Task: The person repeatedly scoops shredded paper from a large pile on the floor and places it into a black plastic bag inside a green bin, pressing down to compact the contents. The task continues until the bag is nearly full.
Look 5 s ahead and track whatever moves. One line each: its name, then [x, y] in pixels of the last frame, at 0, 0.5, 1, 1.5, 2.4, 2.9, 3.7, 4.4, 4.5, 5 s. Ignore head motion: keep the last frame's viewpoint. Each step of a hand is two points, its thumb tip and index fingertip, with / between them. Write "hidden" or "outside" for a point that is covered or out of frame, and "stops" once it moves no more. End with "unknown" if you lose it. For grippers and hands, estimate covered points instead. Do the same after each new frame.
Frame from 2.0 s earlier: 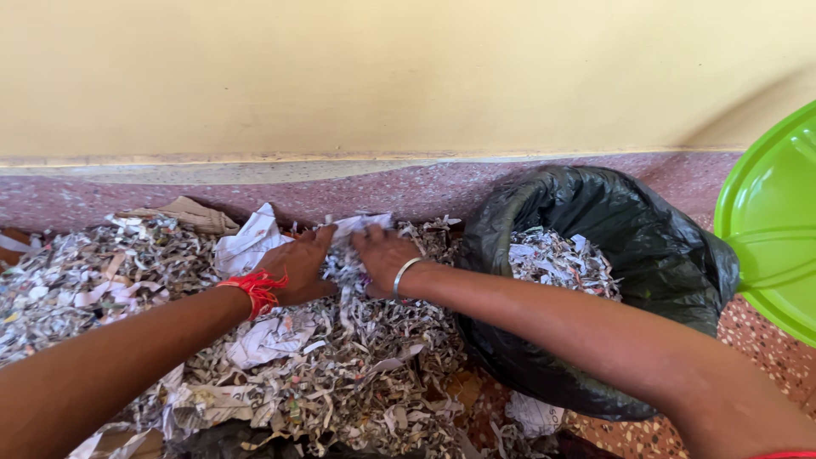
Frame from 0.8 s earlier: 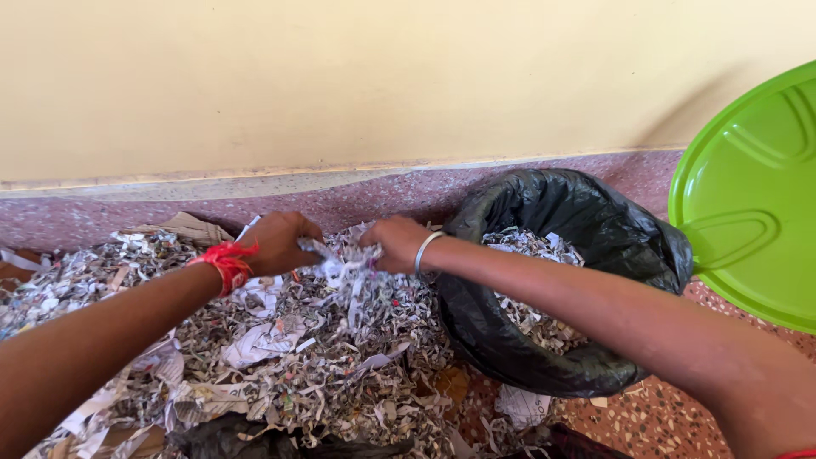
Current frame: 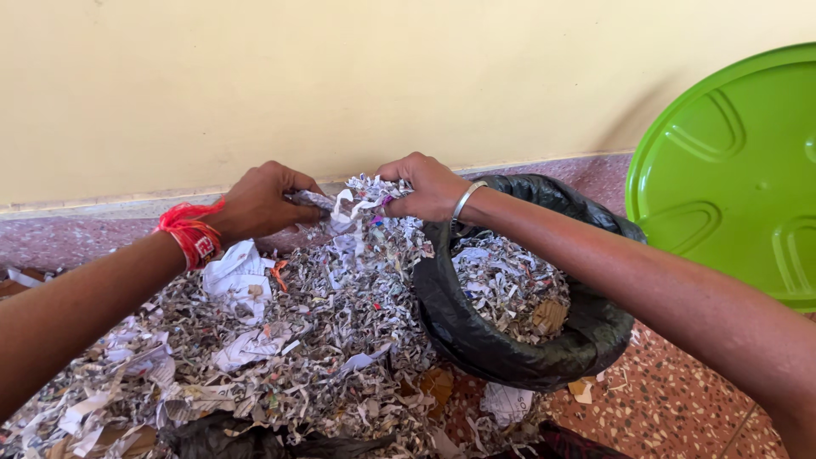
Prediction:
handful of shredded paper: [367, 214] [401, 200] [476, 170] [540, 192] [477, 273] [466, 267] hidden hidden hidden hidden
left hand: [319, 217]/[322, 209] [346, 201]/[348, 198] [424, 175]/[427, 175] [494, 208]/[497, 209] [457, 246]/[470, 223] [457, 248]/[468, 204] [442, 248]/[439, 194] [292, 272]/[286, 208] [268, 285]/[262, 221] [146, 323]/[115, 263]
right hand: [385, 215]/[376, 197] [414, 199]/[401, 186] [506, 161]/[493, 146] [560, 192]/[552, 180] [524, 311]/[484, 299] [482, 324]/[447, 299] [495, 332]/[450, 288] [355, 275]/[344, 229] [324, 270]/[327, 227] [362, 332]/[409, 282]

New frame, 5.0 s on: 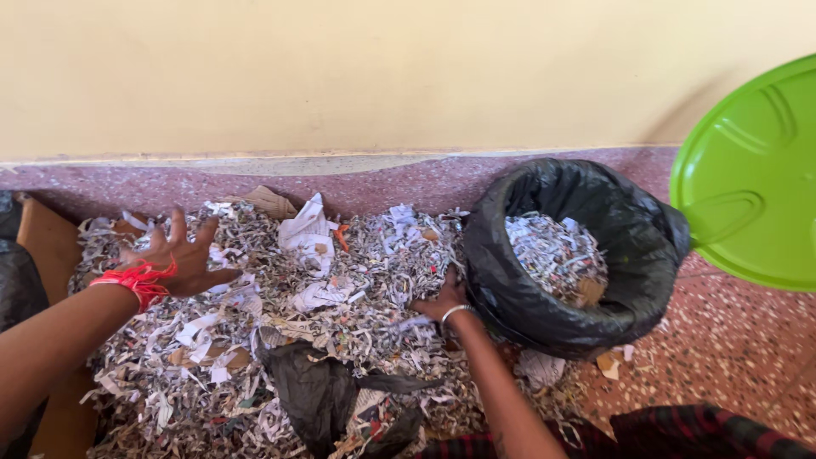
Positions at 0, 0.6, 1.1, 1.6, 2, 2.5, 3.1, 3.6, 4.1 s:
large clump of shredded paper: [204, 293] [229, 288] [351, 233] [335, 259] [303, 269] hidden hidden hidden hidden
handful of shredded paper: hidden hidden hidden hidden [317, 223] [316, 243] [351, 209] [379, 216] [384, 187]
left hand: [240, 273]/[214, 219] [262, 283]/[244, 255] [371, 173]/[375, 149] [314, 206]/[309, 186] [286, 223]/[288, 197] [285, 267]/[290, 234] [293, 236]/[301, 216] [347, 264]/[336, 255] [364, 175]/[366, 181]
right hand: [412, 305]/[457, 264] [415, 289]/[435, 278] [385, 225]/[397, 202] [387, 274]/[390, 242] [326, 248]/[334, 205] [332, 230]/[325, 211] [375, 194]/[369, 171] [394, 191]/[389, 167] [405, 182]/[409, 157]

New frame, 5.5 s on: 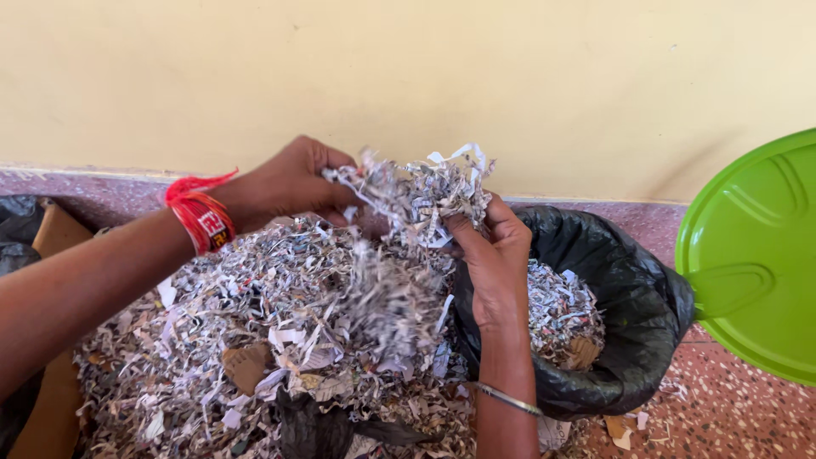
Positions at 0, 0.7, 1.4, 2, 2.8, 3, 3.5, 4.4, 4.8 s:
handful of shredded paper: [421, 198] [547, 180] [660, 234] [560, 306] hidden hidden hidden hidden hidden
handful of shredded paper: hidden hidden hidden hidden hidden [366, 274] [375, 275] [352, 227] [301, 225]
left hand: [359, 201]/[365, 200] [464, 157]/[461, 168] [621, 186]/[622, 191] [592, 227]/[564, 201] [405, 223]/[386, 194] [345, 250]/[325, 226] [357, 290]/[353, 265] [333, 201]/[327, 183] [276, 186]/[270, 163]
right hand: [449, 214]/[454, 190] [567, 214]/[583, 187] [675, 263]/[692, 235] [602, 311]/[600, 287] [414, 276]/[420, 233] [396, 281]/[401, 246] [393, 298]/[392, 271] [375, 277]/[390, 225] [289, 330]/[301, 252]

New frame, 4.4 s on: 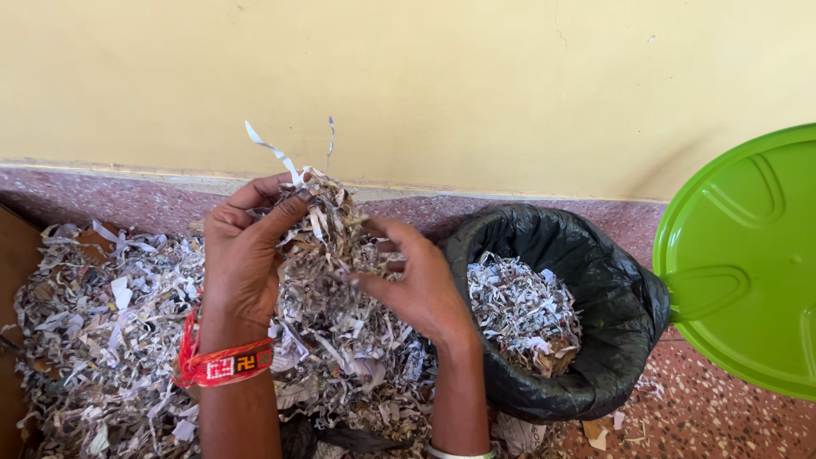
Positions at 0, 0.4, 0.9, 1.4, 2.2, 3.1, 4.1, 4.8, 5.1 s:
handful of shredded paper: [325, 229] [267, 227] [194, 217] [317, 204] [572, 247] [544, 295] hidden hidden hidden
left hand: [303, 200]/[297, 180] [236, 183]/[230, 156] [117, 171]/[115, 154] [227, 174]/[215, 166] [517, 236]/[516, 222] [521, 286]/[498, 259] [469, 268]/[435, 195] [338, 278]/[304, 221] [341, 320]/[336, 268]
right hand: [351, 283]/[368, 225] [254, 343]/[271, 255] [208, 331]/[198, 303] [361, 245]/[373, 219] [602, 269]/[608, 248] [560, 277]/[575, 253] [514, 268]/[548, 224] [361, 309]/[374, 253] [364, 306]/[372, 271]

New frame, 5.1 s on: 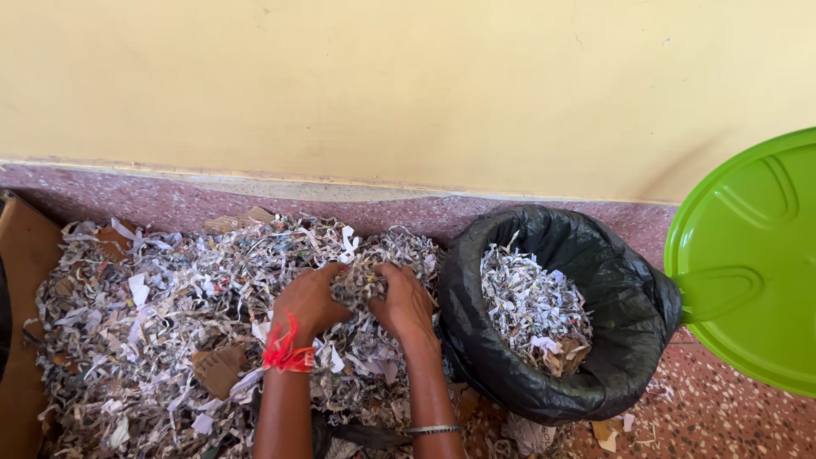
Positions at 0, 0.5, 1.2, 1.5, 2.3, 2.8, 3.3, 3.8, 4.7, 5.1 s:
handful of shredded paper: [358, 280] [361, 249] [358, 269] [353, 284] [356, 235] [382, 211] [441, 211] [532, 232] [567, 321] [539, 306]
left hand: [347, 320]/[341, 269] [330, 245]/[331, 224] [338, 292]/[325, 245] [340, 314]/[340, 265] [332, 263]/[334, 219] [361, 251]/[357, 183] [400, 248]/[411, 185] [526, 249]/[525, 219] [584, 318]/[558, 261] [531, 275]/[511, 241]
right hand: [370, 307]/[377, 271] [390, 245]/[390, 232] [371, 304]/[387, 244] [365, 320]/[363, 267] [374, 266]/[373, 209] [399, 248]/[402, 191] [480, 254]/[481, 184] [573, 265]/[586, 202] [604, 310]/[629, 284] [529, 358]/[524, 345]

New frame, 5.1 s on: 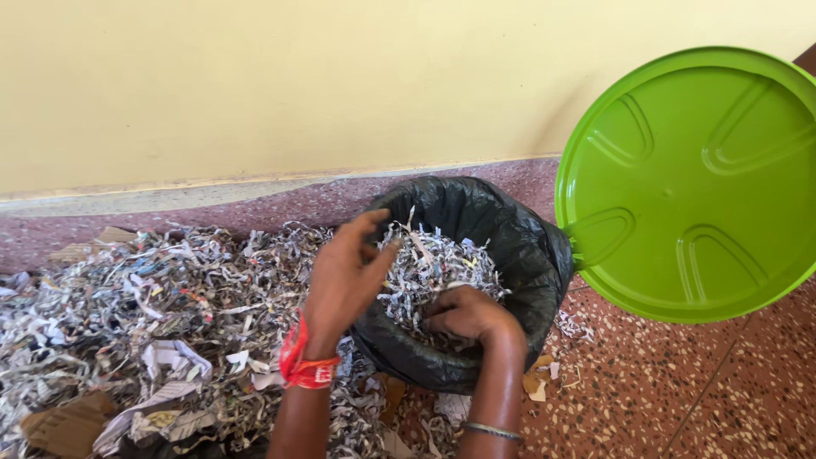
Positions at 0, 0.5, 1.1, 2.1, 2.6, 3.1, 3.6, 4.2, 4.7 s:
handful of shredded paper: hidden hidden [173, 268] [157, 245] [178, 254] [150, 231] [163, 192] [380, 143] [497, 205]
left hand: [398, 246]/[381, 214] [322, 252]/[298, 232] [152, 262]/[117, 239] [137, 258]/[120, 217] [154, 262]/[141, 224] [117, 247]/[103, 211] [132, 226]/[123, 184] [337, 164]/[324, 119] [476, 188]/[474, 162]
right hand: [431, 327]/[428, 315] [435, 250]/[448, 232] [206, 287]/[213, 244] [248, 260]/[232, 224] [206, 316]/[232, 229] [186, 266]/[185, 240] [209, 215]/[207, 173] [425, 163]/[419, 135] [528, 230]/[534, 207]

